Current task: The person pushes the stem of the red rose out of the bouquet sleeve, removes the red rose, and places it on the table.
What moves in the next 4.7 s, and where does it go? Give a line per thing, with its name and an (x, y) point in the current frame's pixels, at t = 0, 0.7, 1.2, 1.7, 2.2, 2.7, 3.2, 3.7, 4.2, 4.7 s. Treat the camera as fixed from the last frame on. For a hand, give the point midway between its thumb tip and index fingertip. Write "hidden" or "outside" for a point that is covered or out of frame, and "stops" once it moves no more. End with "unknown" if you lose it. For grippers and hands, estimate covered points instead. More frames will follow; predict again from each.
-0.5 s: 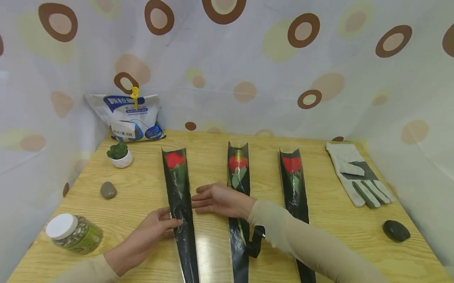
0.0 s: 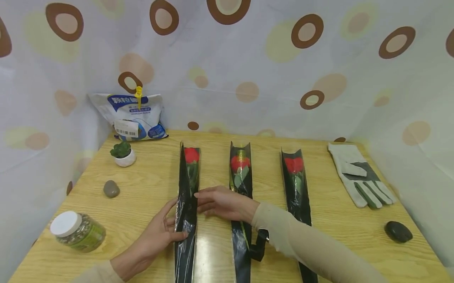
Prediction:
black bouquet sleeve: (187, 212) (213, 186) (215, 181) (212, 178) (210, 184) (223, 176) (226, 174) (226, 179) (227, 183) (228, 184)
red rose with stem: (191, 178) (231, 161) (236, 157) (239, 146) (241, 144) (261, 127) (266, 125) (268, 132) (263, 125) (271, 121)
left hand: (193, 210) (200, 227) (198, 219) (205, 215) (208, 213) (190, 232) (211, 223) (213, 223) (217, 221) (213, 233)
right hand: (203, 191) (238, 147) (242, 145) (227, 164) (221, 168) (239, 150) (248, 149) (266, 130) (254, 161) (253, 157)

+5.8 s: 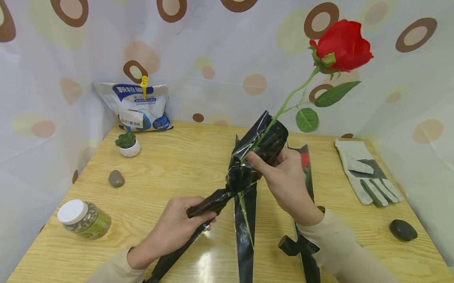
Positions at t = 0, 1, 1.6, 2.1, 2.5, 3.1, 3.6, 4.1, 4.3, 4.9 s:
black bouquet sleeve: (232, 186) (222, 198) (223, 200) (217, 195) (206, 191) (186, 189) (172, 192) (171, 195) (169, 196) (166, 192)
red rose with stem: (282, 110) (283, 106) (287, 117) (342, 95) (280, 135) (235, 163) (208, 172) (200, 170) stops
left hand: (223, 212) (228, 201) (218, 215) (219, 205) (206, 187) (185, 162) (175, 162) (172, 162) (170, 163) (199, 162)
right hand: (255, 157) (247, 158) (277, 128) (331, 99) unknown

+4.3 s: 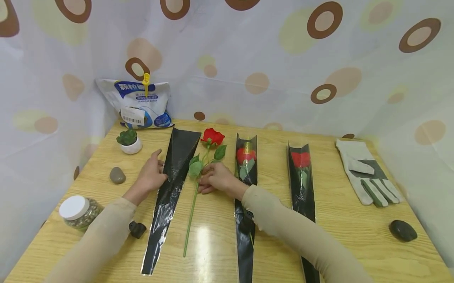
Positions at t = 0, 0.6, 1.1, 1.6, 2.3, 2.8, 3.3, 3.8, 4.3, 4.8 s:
black bouquet sleeve with gold print: (244, 220) (244, 220) (244, 220) (247, 211) (251, 176) (260, 175) (260, 177) (258, 177) (271, 176) (269, 180)
red rose with stem: (245, 171) (245, 171) (245, 171) (241, 174) hidden hidden hidden hidden hidden (314, 147)
left hand: (171, 161) (200, 160) (235, 203) (242, 201) (231, 194) (230, 193) (234, 190) (243, 188) (234, 196) (236, 187)
right hand: (207, 175) (225, 164) (259, 167) (247, 180) (266, 149) (286, 137) (279, 144) (271, 149) (295, 135) (292, 135)

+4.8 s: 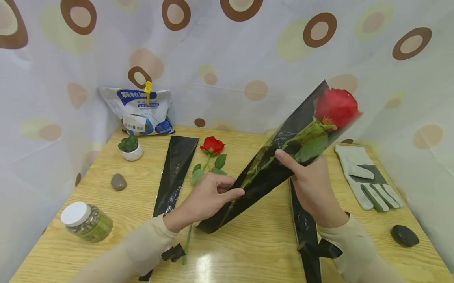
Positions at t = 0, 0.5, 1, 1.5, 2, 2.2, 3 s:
black bouquet sleeve with gold print: (263, 174) (260, 175) (248, 181) (243, 185) (257, 182) (255, 187) (254, 190)
red rose with stem: (302, 141) (295, 151) (290, 150) (279, 152) (300, 137) (294, 137) (286, 139)
left hand: (236, 191) (232, 195) (235, 192) (237, 189) (232, 200) (234, 201) (246, 198)
right hand: (290, 139) (288, 141) (274, 147) (258, 157) (285, 139) (280, 141) (277, 142)

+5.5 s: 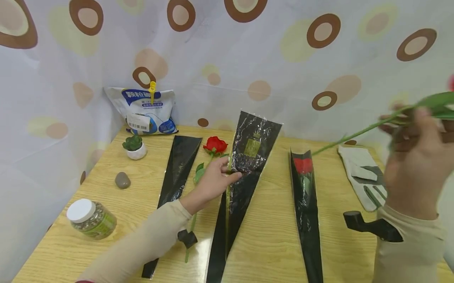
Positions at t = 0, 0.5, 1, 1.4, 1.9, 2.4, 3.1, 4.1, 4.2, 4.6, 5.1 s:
black bouquet sleeve with gold print: (240, 193) (247, 204) (244, 206) (245, 206) (245, 180) stops
red rose with stem: (404, 115) (275, 189) (272, 194) (267, 193) (273, 173) stops
black bouquet sleeve: (307, 215) (307, 215) (307, 215) (307, 215) (307, 215) (310, 214) (311, 178) (307, 159) (305, 159) (319, 155) (330, 159)
red rose with stem: (305, 183) (305, 183) (305, 183) (305, 183) (305, 183) (304, 182) (332, 148) (353, 127) (349, 125) (371, 120) (380, 113)
left hand: (242, 164) (242, 171) (241, 168) (243, 170) (291, 197) (307, 228) (298, 201) (302, 186) (302, 183) (287, 197) (286, 207)
right hand: (384, 111) (280, 186) (275, 193) (276, 189) (311, 164) (307, 186) (327, 147) (326, 149) (320, 152) (338, 146) (354, 137)

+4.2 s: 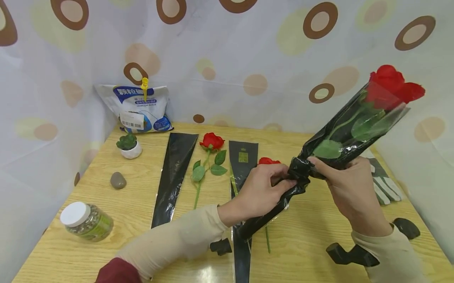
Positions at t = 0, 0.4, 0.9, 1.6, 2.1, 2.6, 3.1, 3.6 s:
black bouquet sleeve: (304, 166) (320, 162) (332, 166) (337, 165) (338, 156) (340, 155) (329, 154) (308, 160)
red rose with stem: (351, 128) (376, 122) (386, 115) (391, 112) (391, 96) (392, 98) (386, 97) (373, 87)
left hand: (300, 180) (285, 195) (284, 205) (297, 195) (291, 207) (292, 213) (299, 206) (300, 190)
right hand: (318, 149) (337, 142) (353, 133) (348, 136) (348, 134) (361, 122) (339, 141) (315, 154)

